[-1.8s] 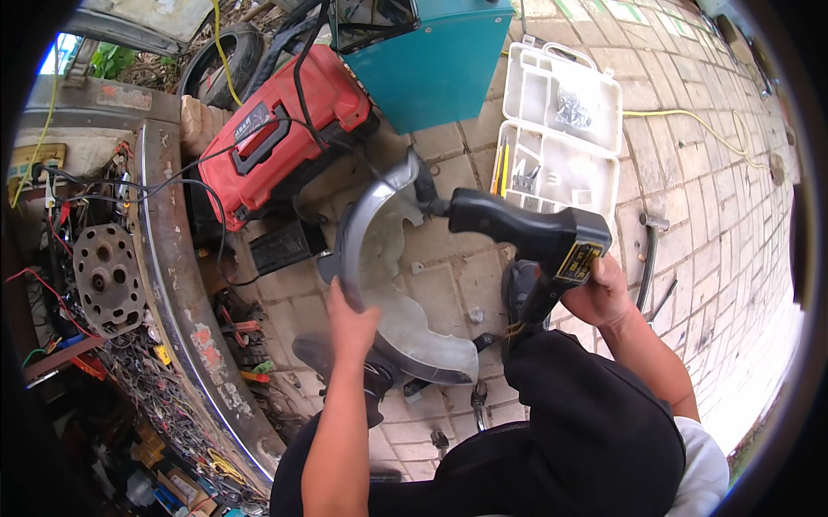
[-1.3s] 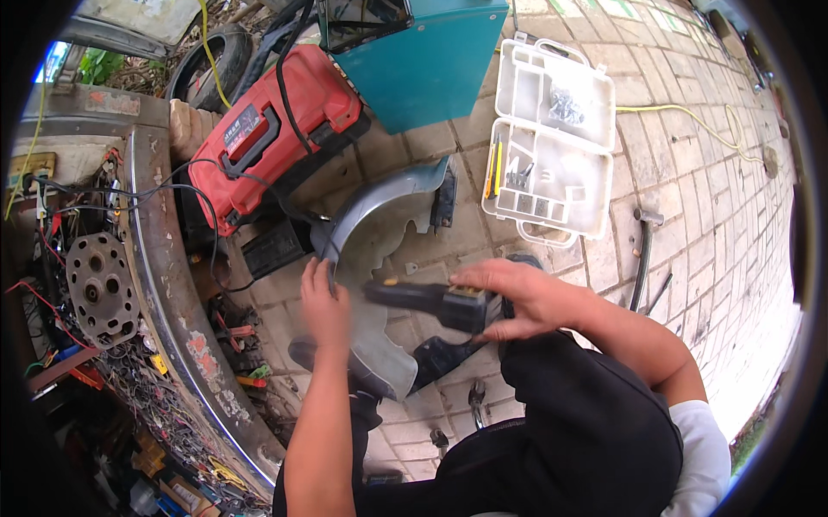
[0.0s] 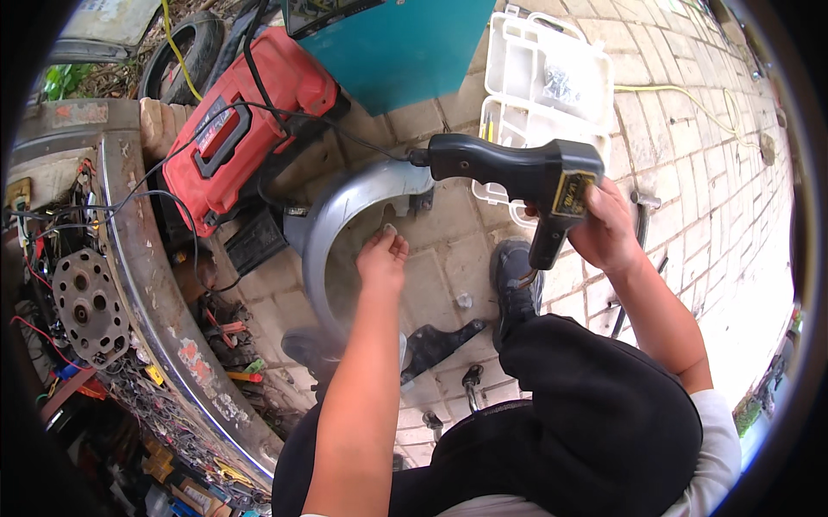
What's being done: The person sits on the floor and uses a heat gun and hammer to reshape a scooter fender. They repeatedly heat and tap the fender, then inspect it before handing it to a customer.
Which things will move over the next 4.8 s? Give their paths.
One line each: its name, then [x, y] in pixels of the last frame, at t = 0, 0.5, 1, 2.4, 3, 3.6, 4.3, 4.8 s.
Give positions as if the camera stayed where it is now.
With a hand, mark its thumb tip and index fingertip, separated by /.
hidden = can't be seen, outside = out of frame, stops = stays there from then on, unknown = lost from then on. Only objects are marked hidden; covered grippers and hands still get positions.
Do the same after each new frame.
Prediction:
silver scooter fender: [326, 226] [326, 226] [326, 226] [356, 229] stops
black heat gun with yellow label: [533, 174] [473, 125] [456, 136] stops
small gray plastic fragment: [389, 230] [388, 244] [392, 236] [440, 250] stops
left hand: [388, 232]/[387, 229] [388, 249]/[382, 245] [392, 240]/[385, 235] [428, 251]/[421, 242] [429, 252]/[423, 245] [426, 252]/[425, 245] stops
right hand: [592, 190]/[549, 165] [484, 120]/[478, 124] [472, 142]/[490, 108] [490, 228]/[466, 198] stops

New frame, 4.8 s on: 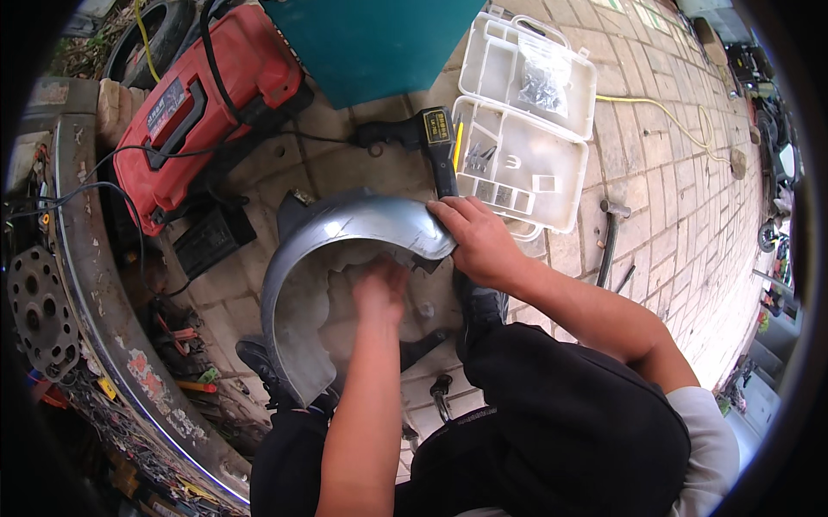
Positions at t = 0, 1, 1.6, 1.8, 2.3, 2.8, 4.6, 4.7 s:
silver scooter fender: [314, 231] [310, 233] [312, 233] [313, 233] [311, 236] [304, 236] [295, 237] [294, 237]
small gray plastic fragment: [401, 256] [401, 253] [398, 251] [398, 251] [399, 252] [397, 254] [354, 306] [360, 318]
left hand: [381, 258]/[383, 252] [386, 253]/[389, 249] [389, 257]/[390, 249] [389, 257]/[391, 250] [387, 258]/[399, 251] [391, 257]/[393, 252] [364, 312]/[360, 298] [364, 324]/[357, 307]

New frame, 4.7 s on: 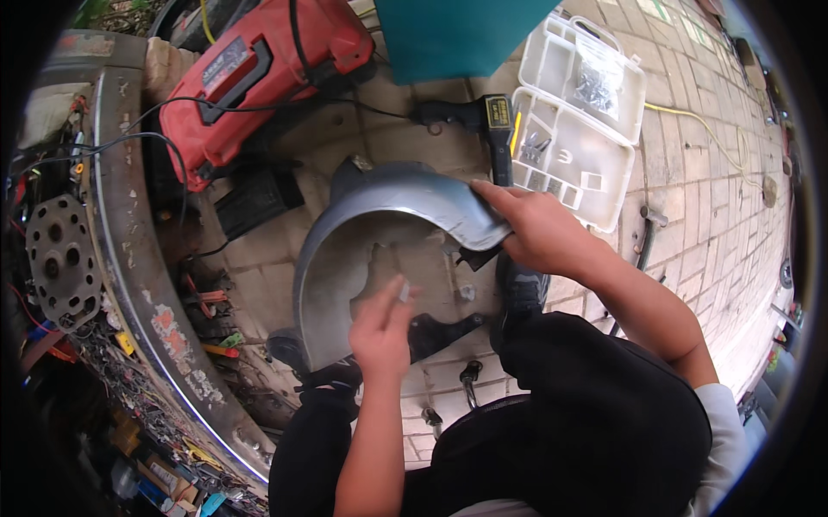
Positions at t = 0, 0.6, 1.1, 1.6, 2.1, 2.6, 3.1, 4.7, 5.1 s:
silver scooter fender: [343, 207] [343, 207] [346, 211] [348, 210] [353, 209] [354, 208] [341, 211] [326, 192] [331, 189]
small gray plastic fragment: [405, 292] [408, 313] [419, 254] [442, 240] [444, 240] [446, 240] hidden hidden hidden
left hand: [409, 299]/[403, 281] [404, 323]/[394, 304] [421, 259]/[422, 254] [431, 237]/[433, 235] [437, 239]/[438, 238] [436, 234]/[439, 230] [421, 226]/[425, 215] [385, 219]/[373, 217] [344, 209]/[318, 181]
right hand: [517, 231]/[480, 181] [516, 232]/[486, 185] [523, 235]/[486, 185] [525, 237]/[488, 187] [525, 238]/[487, 186] [522, 237]/[486, 186] [506, 234]/[478, 190] [627, 273]/[639, 271] [633, 272]/[635, 274]

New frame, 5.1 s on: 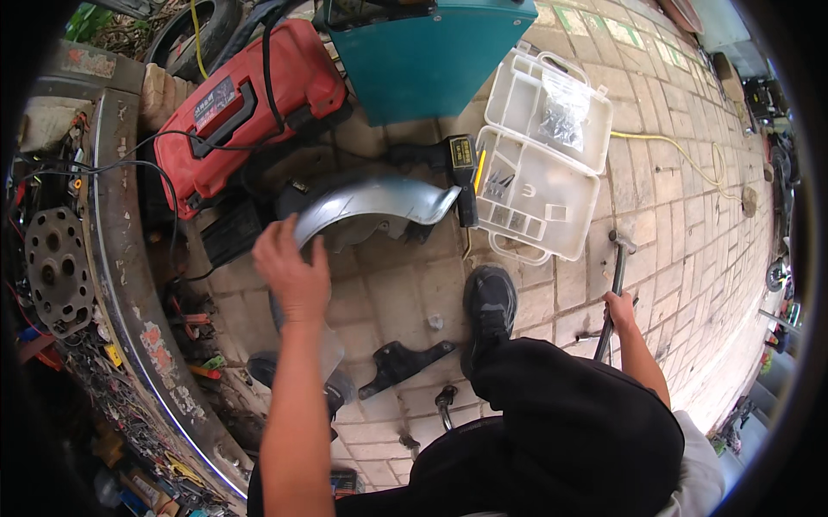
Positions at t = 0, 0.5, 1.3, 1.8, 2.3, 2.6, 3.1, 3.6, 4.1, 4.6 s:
silver scooter fender: [308, 224] [313, 228] [321, 226] [311, 240] [313, 234] [314, 225] [313, 235] [309, 246] [323, 256] [327, 248]
long-handled hammer: [617, 278] [598, 247] [466, 262] [459, 247] [468, 242] [470, 232] [484, 262] [478, 260] [461, 263] [462, 258]
small gray plastic fragment: hidden hidden hidden hidden hidden hidden [330, 277] [349, 285] [367, 293] [385, 300]
left hand: [319, 243]/[296, 216] [289, 266]/[294, 216] [311, 270]/[303, 225] [390, 244]/[380, 227] [384, 248]/[371, 231] [379, 239]/[367, 215] [340, 282]/[323, 260] [300, 303]/[277, 296] [320, 318]/[295, 314] [389, 301]/[378, 279]
right hand: [606, 297]/[608, 298] [582, 272]/[588, 271] [495, 278]/[499, 266] [492, 269]/[494, 257] [499, 265]/[502, 252] [506, 252]/[506, 242] [511, 283]/[517, 270] [506, 285]/[512, 272] [490, 283]/[494, 268] [488, 281]/[493, 268]

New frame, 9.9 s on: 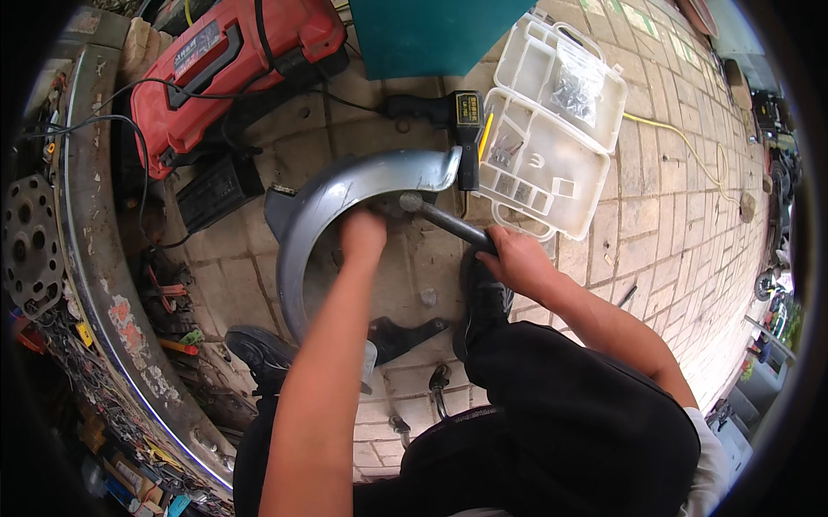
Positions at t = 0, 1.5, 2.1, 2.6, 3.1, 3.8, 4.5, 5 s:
silver scooter fender: [312, 215] [310, 224] [310, 224] [310, 224] [310, 224] [313, 222] [320, 215] [328, 196]
long-handled hammer: [461, 227] [462, 228] [463, 231] [449, 228] [448, 229] [461, 238] [478, 261] [495, 289]
left hand: [383, 206]/[373, 201] [383, 212]/[383, 215] [386, 212]/[386, 215] [387, 214]/[387, 216] [385, 210]/[384, 220] [386, 217]/[369, 202] [393, 218]/[386, 200] [386, 217]/[373, 186]
right hand: [482, 257]/[494, 242] [484, 255]/[495, 242] [484, 259]/[496, 242] [469, 256]/[478, 234] [464, 257]/[474, 239] [477, 267]/[485, 248] [507, 285]/[518, 264] [514, 318]/[533, 297]

